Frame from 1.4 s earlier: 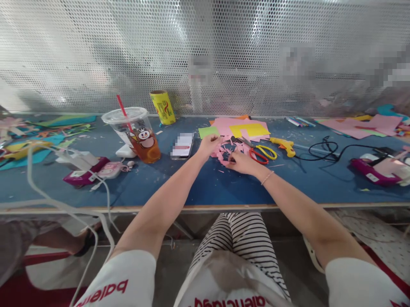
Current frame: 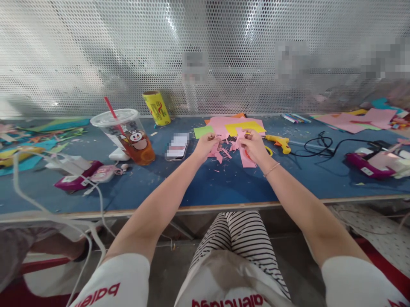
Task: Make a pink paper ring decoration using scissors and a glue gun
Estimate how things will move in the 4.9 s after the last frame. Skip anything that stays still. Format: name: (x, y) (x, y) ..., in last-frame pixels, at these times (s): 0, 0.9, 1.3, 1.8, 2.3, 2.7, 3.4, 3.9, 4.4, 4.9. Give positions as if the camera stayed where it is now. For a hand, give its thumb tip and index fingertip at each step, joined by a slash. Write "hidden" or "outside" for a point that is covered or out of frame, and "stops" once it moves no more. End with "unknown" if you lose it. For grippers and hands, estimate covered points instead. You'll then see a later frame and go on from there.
left hand: (221, 139)/(218, 140) (225, 139)/(221, 141) (226, 139)/(222, 141) stops
right hand: (239, 141)/(243, 131) (236, 139)/(240, 139) (237, 138)/(242, 138) (236, 139)/(242, 139) (236, 139)/(239, 137) (236, 139)/(238, 138) (237, 138)/(239, 137) (237, 138)/(239, 136) (240, 135)/(243, 134) (237, 136)/(240, 136)

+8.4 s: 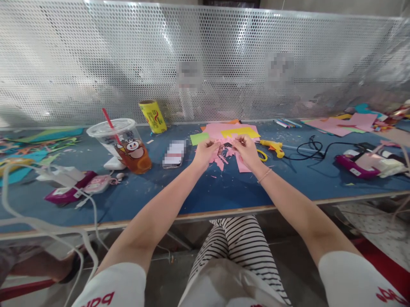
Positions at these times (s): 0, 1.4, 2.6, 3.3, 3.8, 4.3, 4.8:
left hand: (222, 142)/(219, 144) (226, 148)/(224, 148) (213, 141)/(211, 144) (213, 144)/(211, 145) (218, 145)/(216, 149) (221, 144)/(220, 147) (207, 139)/(206, 145)
right hand: (232, 141)/(236, 140) (232, 146)/(237, 137) (234, 148)/(230, 145) (231, 150)/(231, 150) (233, 144)/(234, 142) (229, 146)/(230, 147) (232, 144)/(234, 145)

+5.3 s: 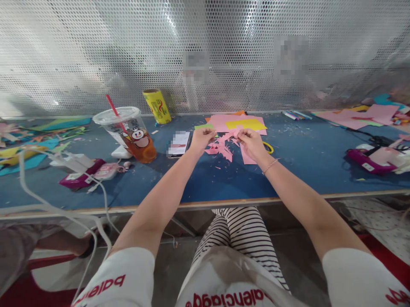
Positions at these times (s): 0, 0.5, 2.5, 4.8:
yellow glue gun: (281, 137) (281, 137) (281, 137) (292, 108)
left hand: (217, 133)/(215, 133) (213, 134)/(212, 130) (224, 149)/(223, 149) (226, 147)/(226, 143)
right hand: (238, 135)/(240, 136) (237, 136)/(239, 137) (260, 125)/(251, 130) (286, 121)/(292, 118)

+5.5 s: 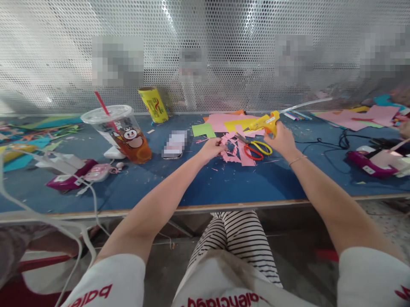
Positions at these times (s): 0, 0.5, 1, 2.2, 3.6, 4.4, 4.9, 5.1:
yellow glue gun: (266, 123) (259, 125) (258, 125) (291, 137) stops
fringed pink paper strip: (227, 137) (229, 137) (229, 137) (209, 116) (213, 118) (211, 121) (214, 123) (217, 126)
small pink paper piece: hidden hidden hidden (225, 135) (234, 135) (235, 133) (230, 143) (229, 148)
left hand: (229, 149)/(226, 148) (229, 144)/(228, 147) (229, 144)/(228, 148) (215, 129)/(215, 125) (219, 134)/(211, 126) (222, 136)/(218, 129) (220, 136)/(217, 129) (220, 134)/(218, 134)
right hand: (265, 135)/(272, 126) (259, 137)/(265, 128) (259, 136)/(263, 129) (226, 131)/(230, 133) (228, 135)/(233, 135) (228, 136)/(234, 130) (235, 155)/(237, 154) (234, 152)/(237, 152)

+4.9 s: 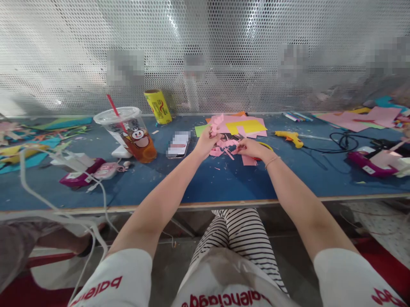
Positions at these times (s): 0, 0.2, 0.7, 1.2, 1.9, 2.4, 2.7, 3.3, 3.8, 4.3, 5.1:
fringed pink paper strip: (217, 124) (220, 126) (223, 128) (223, 128) (223, 128) (222, 126) (223, 127) (223, 126) (224, 128) stops
small pink paper piece: (232, 143) (231, 148) (241, 127) (236, 128) (232, 132) (228, 131) (229, 132) (235, 126) (233, 131) stops
left hand: (223, 136)/(220, 130) (223, 134)/(221, 134) (220, 129)/(220, 134) (218, 130)/(220, 133) (220, 130)/(220, 133) (226, 135)/(223, 133) (226, 135)/(222, 133) (221, 129)/(219, 135) (218, 129)/(218, 137) (220, 130)/(220, 137) (223, 132)/(221, 139)
right hand: (237, 155)/(238, 153) (236, 152)/(239, 152) (239, 132)/(244, 133) (237, 133)/(238, 132) (232, 137)/(235, 136) (228, 137)/(232, 137) (228, 138)/(231, 137) (236, 132)/(238, 132) (234, 136)/(236, 136) (235, 136)/(236, 136) (234, 134)/(237, 131)

